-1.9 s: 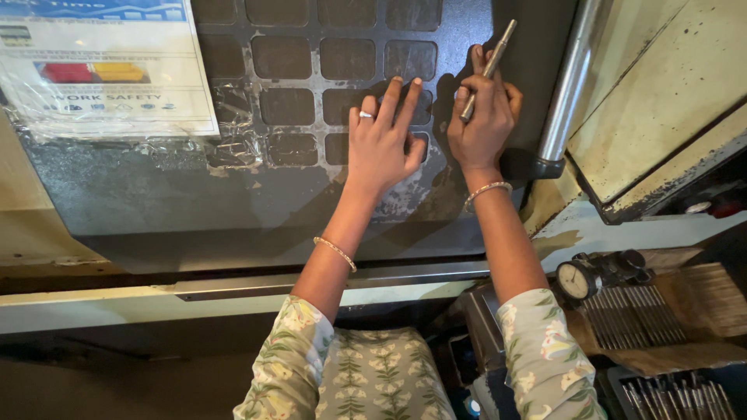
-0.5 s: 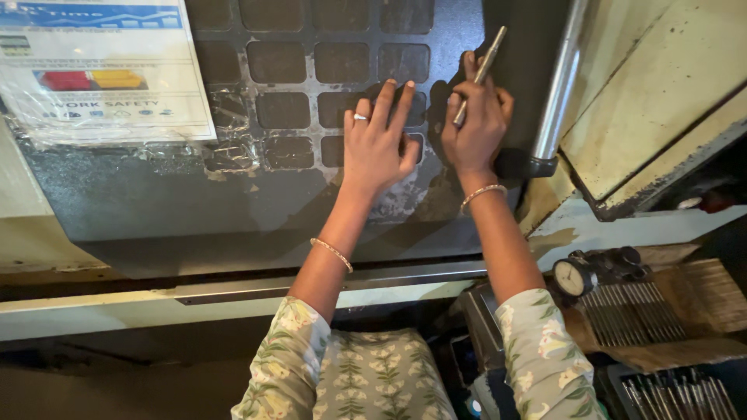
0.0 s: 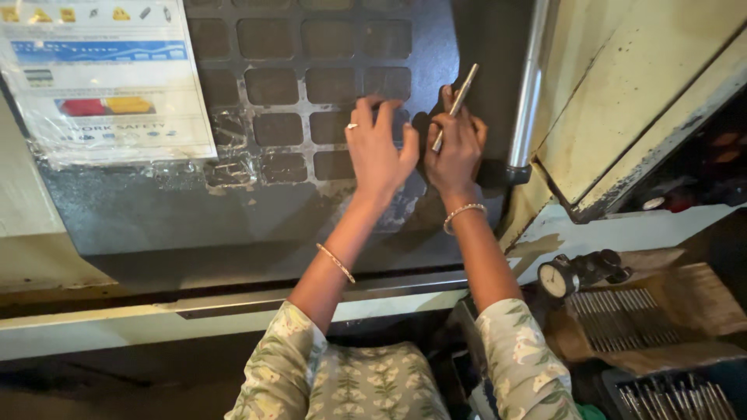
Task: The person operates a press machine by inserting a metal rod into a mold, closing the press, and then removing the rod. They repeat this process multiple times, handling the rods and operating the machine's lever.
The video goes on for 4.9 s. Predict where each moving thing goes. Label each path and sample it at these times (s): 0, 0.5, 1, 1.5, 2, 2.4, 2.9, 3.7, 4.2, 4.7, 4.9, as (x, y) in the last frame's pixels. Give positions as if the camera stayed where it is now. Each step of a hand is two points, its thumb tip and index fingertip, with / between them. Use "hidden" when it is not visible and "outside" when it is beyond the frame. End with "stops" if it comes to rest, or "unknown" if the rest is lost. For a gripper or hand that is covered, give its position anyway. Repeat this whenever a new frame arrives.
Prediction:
slim steel rod: (455, 107) (447, 116) (445, 115) (447, 116) (446, 113) (448, 113) (448, 113) (447, 106) (441, 105) stops
left hand: (409, 128)/(400, 100) (530, 141)/(497, 90) (524, 153)/(495, 103) (528, 154)/(498, 104) (525, 150)/(496, 102) (528, 150)/(498, 102) (530, 150)/(499, 103) (495, 169)/(498, 133) (401, 131)/(400, 95) (403, 139)/(403, 103) (401, 140)/(402, 105)
right hand: (434, 123)/(437, 123) (426, 133)/(429, 128) (424, 130)/(426, 129) (424, 129)/(427, 124) (429, 130)/(433, 120) (431, 130)/(435, 117) (423, 132)/(429, 115) (424, 130)/(430, 106) (423, 125)/(423, 117) stops

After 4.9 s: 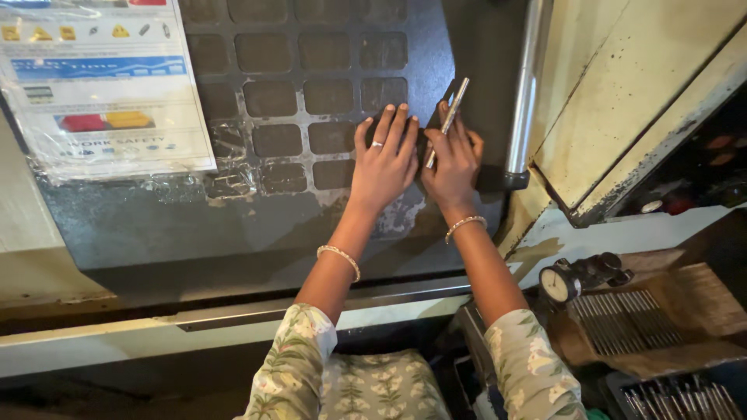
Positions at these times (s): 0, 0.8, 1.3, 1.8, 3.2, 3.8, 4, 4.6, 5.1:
dark sliding machine door with grid window and steel handle: (307, 157) (307, 157) (307, 157) (307, 157) (307, 157) (307, 157) (307, 157) (289, 154) (290, 151)
slim steel rod: (448, 123) (449, 124) (448, 124) (448, 124) (447, 123) (449, 124) (448, 121) (435, 153) (439, 198)
left hand: (412, 152)/(413, 118) (413, 153)/(408, 138) (413, 150)/(404, 143) (415, 153)/(402, 136) (415, 154)/(398, 134) (416, 154)/(402, 141) (415, 157)/(405, 148) (534, 137)/(506, 110) (540, 137)/(510, 112)
right hand: (431, 143)/(429, 131) (431, 138)/(431, 133) (431, 139)/(430, 134) (431, 139)/(430, 135) (430, 140)/(430, 134) (432, 139)/(431, 134) (431, 138)/(431, 132) (419, 169)/(419, 161) (425, 229)/(418, 212)

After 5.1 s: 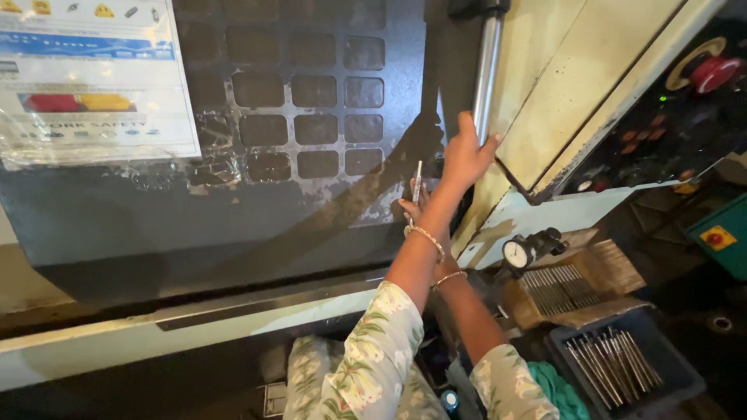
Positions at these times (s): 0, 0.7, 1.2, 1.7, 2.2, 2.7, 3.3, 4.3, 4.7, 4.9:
dark sliding machine door with grid window and steel handle: (292, 147) (119, 156) outside outside outside outside outside outside outside outside
slim steel rod: (417, 190) (377, 236) (337, 225) (274, 197) (276, 166) (276, 158) (256, 153) stops
slim steel rod: hidden hidden (256, 144) (256, 144) (256, 144) (259, 143) (253, 144) (274, 155) stops
left hand: (497, 136)/(472, 116) (356, 144)/(339, 127) (203, 158)/(179, 144) (181, 160)/(154, 169) (188, 159)/(163, 167) (192, 158)/(166, 168) (192, 159)/(167, 165) (199, 161)/(176, 167) (201, 164)/(178, 156) (201, 163)/(178, 155)
right hand: (406, 219)/(400, 203) (374, 248)/(369, 236) (333, 227)/(328, 225) (267, 190)/(269, 178) (275, 144)/(269, 149) (285, 140)/(277, 140) (261, 149)/(254, 148) (258, 177)/(265, 150) (262, 180)/(268, 155) (260, 181)/(266, 157)

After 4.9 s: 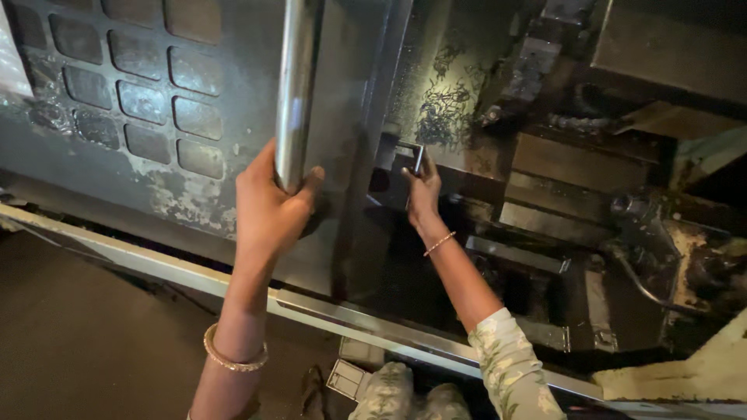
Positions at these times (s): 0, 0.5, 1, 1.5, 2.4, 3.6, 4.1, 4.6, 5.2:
dark sliding machine door with grid window and steel handle: (119, 117) (124, 119) (121, 121) (100, 137) (96, 136) (154, 147) (326, 173) (436, 196) (447, 192)
slim steel rod: (417, 166) (416, 168) (415, 169) (420, 176) (426, 164) outside outside outside outside
left hand: (317, 168)/(299, 151) (317, 169)/(299, 154) (319, 172)/(301, 160) (322, 175)/(307, 152) (328, 178)/(308, 168) (340, 185)/(326, 184) (592, 240)/(574, 216) outside outside
right hand: (403, 173)/(420, 148) (402, 174)/(420, 148) (401, 176)/(419, 148) (410, 152)/(416, 145) (420, 146)/(416, 141) (590, 407)/(594, 382) outside outside outside

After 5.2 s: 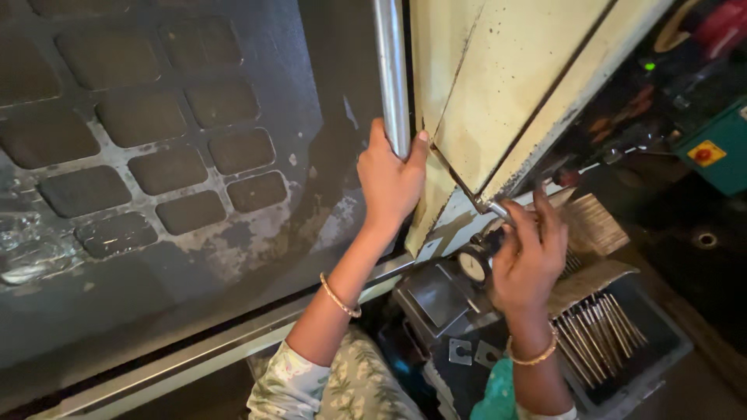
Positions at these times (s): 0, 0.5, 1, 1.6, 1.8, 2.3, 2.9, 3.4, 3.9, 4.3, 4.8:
dark sliding machine door with grid window and steel handle: (142, 202) (142, 222) (128, 237) (136, 225) (141, 225) (139, 222) (140, 215) (140, 217) stops
slim steel rod: (502, 212) (540, 241) (621, 323) (521, 329) (477, 316) (452, 296) (448, 295) (447, 293) (448, 288) (450, 284) (451, 280)
left hand: (423, 134)/(398, 135) (413, 140)/(390, 142) (412, 142)/(391, 153) (412, 143)/(396, 153) (415, 143)/(397, 150) (413, 142)/(398, 145) (419, 139)/(405, 155) (417, 141)/(402, 154) stops
right hand: (512, 227)/(508, 200) (541, 247)/(541, 229) (607, 322)/(619, 318) (514, 336)/(523, 326) (469, 323)/(475, 312) (443, 303)/(450, 292) (435, 307)/(442, 303) (434, 307)/(439, 300) (436, 303)/(441, 295) (438, 301)/(442, 288) (439, 293)/(442, 283)

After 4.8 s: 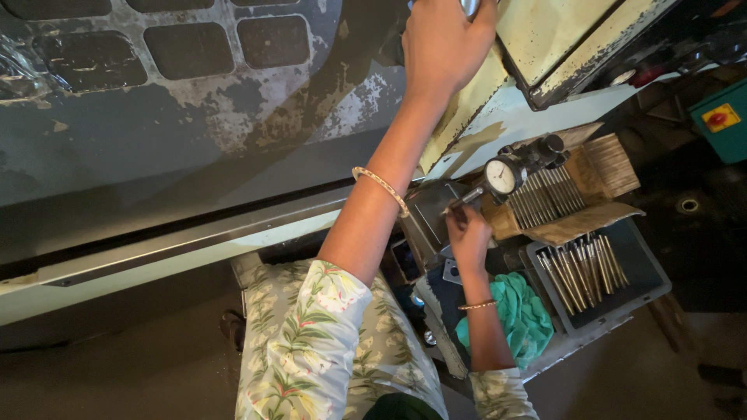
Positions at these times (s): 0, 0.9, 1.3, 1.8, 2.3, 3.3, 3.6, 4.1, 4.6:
slim steel rod: (463, 201) (461, 205) (459, 211) (463, 200) (460, 210) (464, 200) (463, 200) (493, 230) (494, 243)
left hand: outside/(467, 13) outside outside/(466, 4) outside/(467, 5) outside outside outside outside (486, 0)/(457, 13)
right hand: (448, 212)/(453, 202) (448, 215)/(453, 212) (444, 220)/(452, 220) (448, 212)/(455, 208) (446, 222)/(452, 222) (450, 210)/(454, 204) (449, 210)/(453, 203) (476, 237)/(483, 231) (482, 247)/(479, 239)

